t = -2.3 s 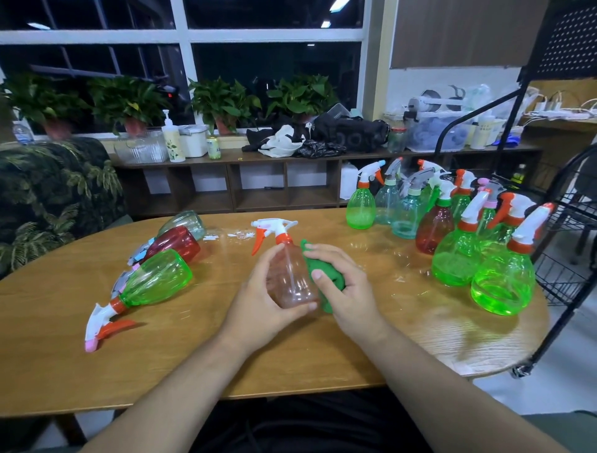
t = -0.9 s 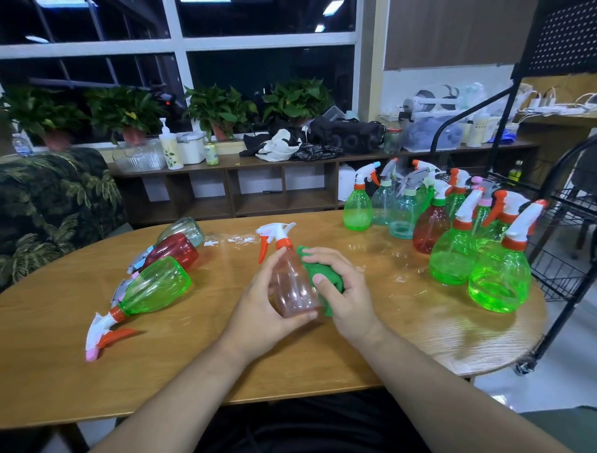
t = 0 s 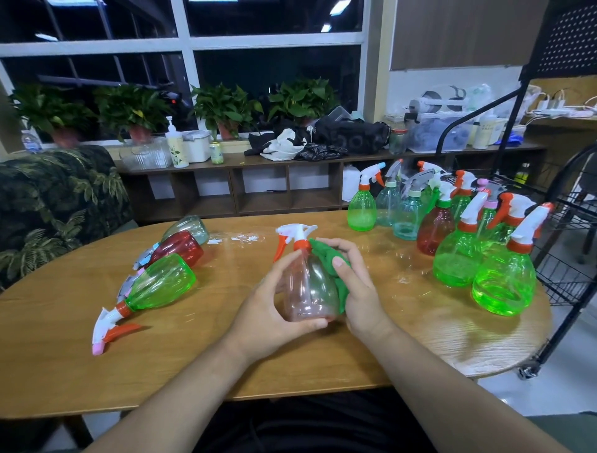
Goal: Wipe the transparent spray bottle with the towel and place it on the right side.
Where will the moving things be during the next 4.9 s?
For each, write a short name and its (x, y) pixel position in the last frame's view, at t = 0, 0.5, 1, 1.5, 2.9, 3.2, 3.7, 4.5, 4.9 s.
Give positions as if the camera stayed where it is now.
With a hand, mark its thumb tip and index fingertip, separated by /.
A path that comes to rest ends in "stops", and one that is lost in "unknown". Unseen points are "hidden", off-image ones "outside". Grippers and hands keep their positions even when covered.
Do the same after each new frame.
transparent pinkish spray bottle: (307, 280) (295, 277) (274, 267) (304, 280) stops
green towel: (333, 271) (326, 274) (313, 276) (327, 269) (322, 275) (331, 270) stops
left hand: (326, 323)/(303, 251) (324, 318)/(294, 250) (311, 296)/(273, 246) (325, 322)/(300, 254) (324, 325)/(298, 255) (321, 319)/(297, 254) (327, 326)/(301, 253) (323, 322)/(298, 252) (320, 320)/(296, 257)
right hand: (331, 260)/(323, 246) (320, 271)/(313, 252) (307, 281)/(301, 263) (328, 260)/(313, 246) (317, 269)/(308, 251) (327, 261)/(315, 247) (321, 268)/(312, 252) (325, 264)/(312, 249) (327, 262)/(316, 250)

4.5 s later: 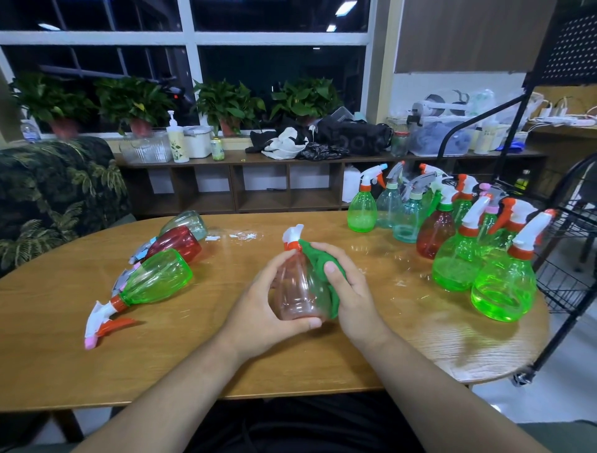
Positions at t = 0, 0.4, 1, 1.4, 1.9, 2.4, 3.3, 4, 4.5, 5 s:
transparent pinkish spray bottle: (299, 279) (300, 280) (275, 269) (275, 269) (298, 272) (301, 278) (288, 273) (302, 279) (277, 271) (293, 277)
green towel: (325, 273) (328, 272) (312, 281) (311, 278) (325, 265) (327, 268) (315, 274) (326, 269) (305, 278) (317, 270)
left hand: (320, 323)/(297, 251) (317, 321)/(295, 256) (309, 300)/(276, 244) (310, 301)/(274, 241) (315, 310)/(286, 248) (316, 323)/(296, 253) (311, 310)/(287, 245) (319, 325)/(301, 252) (309, 300)/(279, 244) (317, 315)/(292, 249)
right hand: (324, 264)/(311, 249) (327, 262)/(315, 249) (309, 278)/(299, 260) (306, 281)/(302, 260) (330, 256)/(314, 244) (325, 262)/(315, 246) (314, 270)/(303, 250) (324, 262)/(315, 248) (305, 282)/(296, 261) (322, 262)/(311, 249)

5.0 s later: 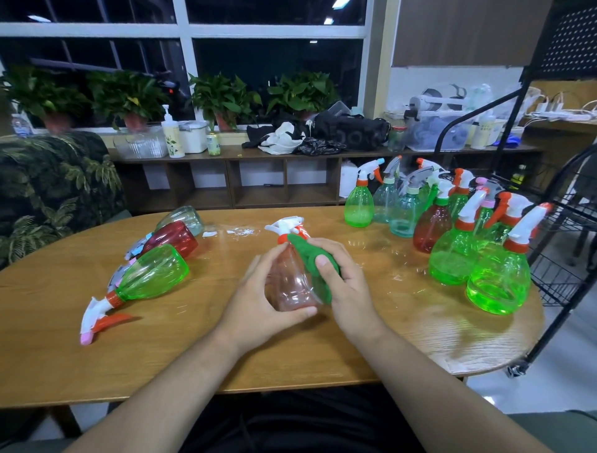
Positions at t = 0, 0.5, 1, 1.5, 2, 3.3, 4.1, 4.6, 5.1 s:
transparent pinkish spray bottle: (290, 272) (297, 274) (267, 258) (288, 269) (300, 275) (297, 271) (267, 259) (299, 270) (273, 264)
green towel: (314, 264) (316, 256) (297, 266) (313, 259) (315, 255) (323, 260) (294, 269) (322, 259) (299, 266)
left hand: (315, 309)/(289, 243) (315, 317)/(294, 249) (303, 289)/(268, 233) (313, 308)/(287, 241) (314, 319)/(296, 252) (310, 313)/(290, 250) (300, 294)/(274, 239) (314, 310)/(293, 250) (308, 296)/(279, 239)
right hand: (319, 256)/(308, 243) (322, 254)/(309, 238) (299, 275)/(288, 255) (318, 255)/(305, 240) (323, 254)/(308, 239) (329, 252)/(312, 242) (300, 278)/(288, 255) (326, 253)/(311, 241) (304, 273)/(293, 255)

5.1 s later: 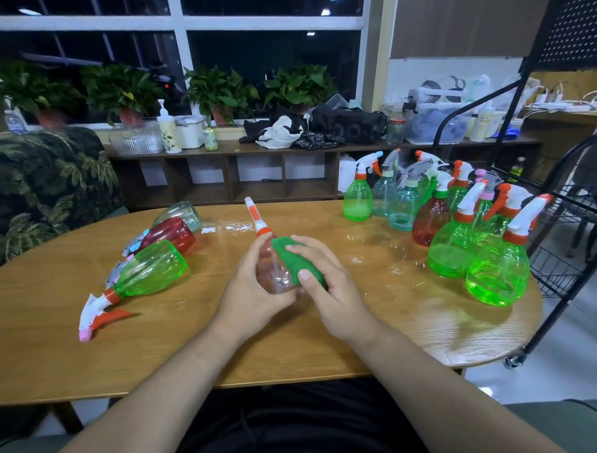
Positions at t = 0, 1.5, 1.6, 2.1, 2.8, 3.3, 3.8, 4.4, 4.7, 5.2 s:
transparent pinkish spray bottle: (271, 259) (273, 231) (280, 236) (292, 243) (288, 259) (285, 263) (287, 254) stops
green towel: (298, 261) (334, 248) (327, 256) (327, 256) (302, 213) (294, 227) (318, 233) (322, 241) (331, 249) (315, 251)
left hand: (307, 290)/(277, 233) (305, 256)/(286, 209) (312, 256)/(287, 203) (308, 255)/(281, 217) (308, 272)/(284, 223) (306, 272)/(289, 227) (305, 268)/(282, 216) (301, 270)/(282, 221) (296, 262)/(271, 216) (296, 259)/(273, 223)
right hand: (302, 267)/(291, 249) (353, 237)/(331, 235) (342, 240)/(322, 240) (321, 252)/(318, 235) (318, 237)/(291, 207) (313, 252)/(279, 226) (323, 243)/(312, 209) (331, 245)/(315, 216) (340, 249)/(329, 219) (314, 249)/(316, 229)

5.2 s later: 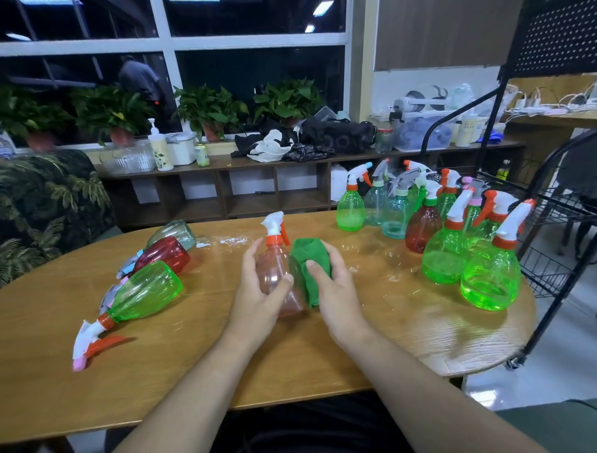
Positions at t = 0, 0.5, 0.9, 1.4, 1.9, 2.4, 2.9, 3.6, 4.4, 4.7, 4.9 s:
transparent pinkish spray bottle: (278, 271) (291, 268) (280, 270) (283, 272) (284, 275) (285, 274) (286, 273) (286, 260) (364, 219) (372, 216) (374, 214)
green towel: (311, 265) (322, 261) (311, 264) (324, 230) (292, 232) (306, 204) (307, 204) (325, 275) (417, 253) (427, 255) (431, 250)
left hand: (292, 275)/(267, 240) (304, 274)/(274, 244) (303, 273)/(266, 238) (302, 279)/(264, 233) (301, 280)/(265, 235) (299, 279)/(266, 230) (294, 276)/(262, 229) (294, 263)/(269, 235) (375, 231)/(349, 211) (381, 230)/(353, 207) (383, 229)/(354, 208)
right hand: (309, 264)/(310, 243) (314, 264)/(319, 240) (307, 268)/(310, 245) (317, 246)/(319, 215) (311, 253)/(281, 232) (318, 219)/(296, 194) (317, 217)/(293, 193) (327, 278)/(316, 248) (421, 250)/(427, 237) (431, 249)/(431, 238) (436, 245)/(437, 232)

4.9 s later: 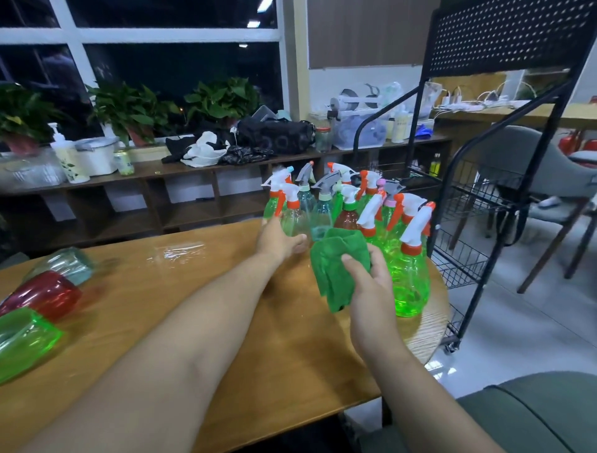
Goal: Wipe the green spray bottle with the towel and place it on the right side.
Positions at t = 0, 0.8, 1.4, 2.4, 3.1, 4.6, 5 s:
transparent pinkish spray bottle: (295, 222) (276, 230) stops
green towel: (339, 264) (201, 297) (191, 313) (198, 310) (221, 302) (179, 311) (181, 310)
green spray bottle with pink nozzle tip: (14, 346) (14, 346) (17, 350) (146, 275) (193, 293) (156, 293) (165, 295)
left hand: (309, 236)/(280, 216) (134, 296)/(138, 285) (39, 345)/(0, 312) (88, 284)/(101, 285) (183, 358)/(164, 281) (179, 336)/(124, 278) (182, 344)/(135, 280)
right hand: (343, 258)/(343, 244) (190, 295)/(211, 264) (187, 309)/(195, 284) (197, 305)/(204, 282) (213, 298)/(215, 279) (176, 313)/(166, 290) (177, 313)/(166, 291)

